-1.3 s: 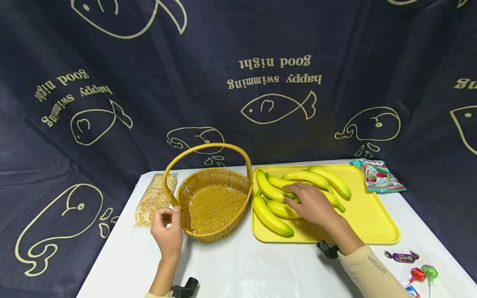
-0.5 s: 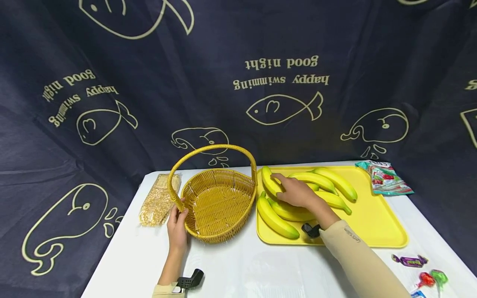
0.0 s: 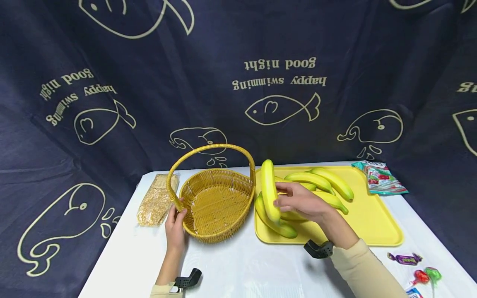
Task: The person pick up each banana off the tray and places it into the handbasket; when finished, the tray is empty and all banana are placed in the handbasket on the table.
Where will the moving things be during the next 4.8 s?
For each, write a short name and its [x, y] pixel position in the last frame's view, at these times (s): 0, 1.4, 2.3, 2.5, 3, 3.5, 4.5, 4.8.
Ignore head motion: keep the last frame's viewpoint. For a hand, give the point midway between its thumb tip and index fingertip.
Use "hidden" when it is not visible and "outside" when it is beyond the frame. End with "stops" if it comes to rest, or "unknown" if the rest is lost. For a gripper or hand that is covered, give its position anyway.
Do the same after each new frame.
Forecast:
yellow banana: [269, 192] [206, 184] stops
right hand: [273, 195] [201, 187] [206, 191] [207, 186] [208, 189] [228, 192] [283, 185] [283, 179]

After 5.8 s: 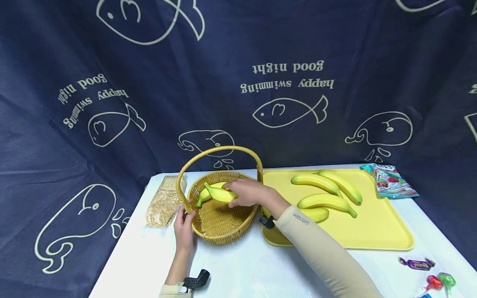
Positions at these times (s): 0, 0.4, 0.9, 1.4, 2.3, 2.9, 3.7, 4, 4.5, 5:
yellow banana: [280, 219] [280, 219] [280, 219] [280, 219] [280, 219] [280, 219] [280, 219] [280, 219] [274, 219] [270, 218]
right hand: [226, 199] [219, 196] [216, 198] [219, 210] [222, 195] [220, 197] [256, 193] [279, 209] [273, 218] [271, 211]

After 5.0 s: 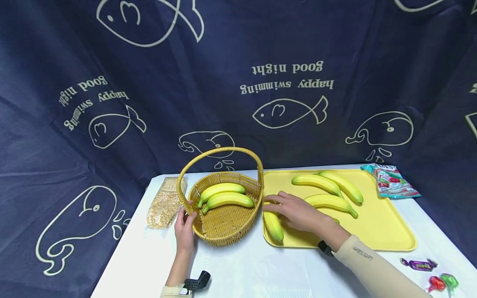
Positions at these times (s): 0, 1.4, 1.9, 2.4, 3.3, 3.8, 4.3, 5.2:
yellow banana: [271, 219] [212, 213] [216, 211] [219, 210] [222, 209] [226, 209] stops
yellow banana: [303, 213] [303, 213] [303, 213] [303, 213] [303, 213] [303, 213] [303, 213] [283, 212]
right hand: [272, 212] [213, 210] [225, 211] [229, 209] [224, 208] [226, 200] [268, 208] [276, 207]

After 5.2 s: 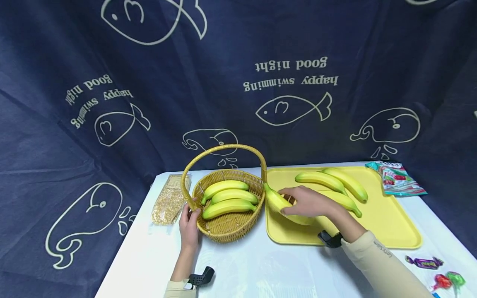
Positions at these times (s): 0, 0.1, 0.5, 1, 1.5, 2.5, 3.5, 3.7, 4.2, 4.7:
yellow banana: [286, 209] [273, 204] [232, 194] [214, 207] [210, 216] stops
yellow banana: [335, 198] [335, 198] [335, 198] [335, 198] [335, 198] [335, 198] [335, 198] [330, 197] [313, 187] [295, 188]
right hand: [280, 204] [267, 196] [223, 180] [207, 195] [201, 205] [227, 192] [327, 191] [331, 196] [309, 189] [292, 185]

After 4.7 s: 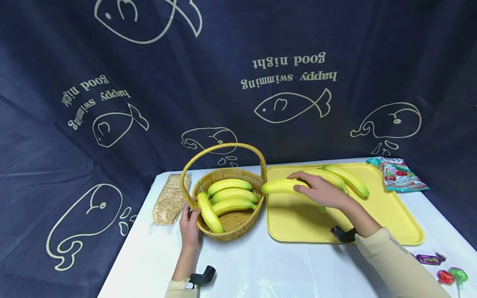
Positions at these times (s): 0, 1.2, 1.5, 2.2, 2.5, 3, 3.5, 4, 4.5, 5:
yellow banana: [294, 186] [236, 182] [233, 195] [219, 206] stops
right hand: [292, 183] [229, 177] [223, 182] [206, 193] [207, 192] [221, 190] [271, 190] [318, 178] [323, 178] [329, 177]

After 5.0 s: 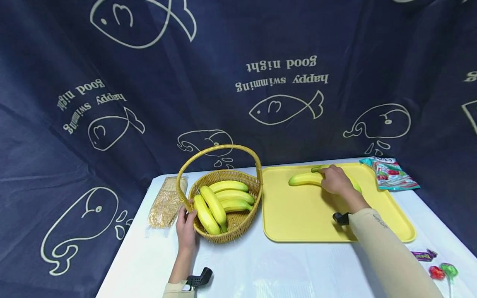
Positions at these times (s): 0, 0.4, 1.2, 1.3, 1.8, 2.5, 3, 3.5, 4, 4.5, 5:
yellow banana: [316, 179] [308, 182] [279, 172] [279, 172] [266, 165] [232, 179] [227, 195] [222, 198] stops
yellow banana: [350, 180] [350, 180] [350, 180] [350, 180] [350, 180] [350, 180] [350, 180] [350, 180] [350, 180] [350, 180] [341, 177]
right hand: [323, 177] [313, 181] [276, 170] [275, 168] [267, 164] [230, 178] [221, 188] [217, 188] [222, 184] [272, 179] [341, 160]

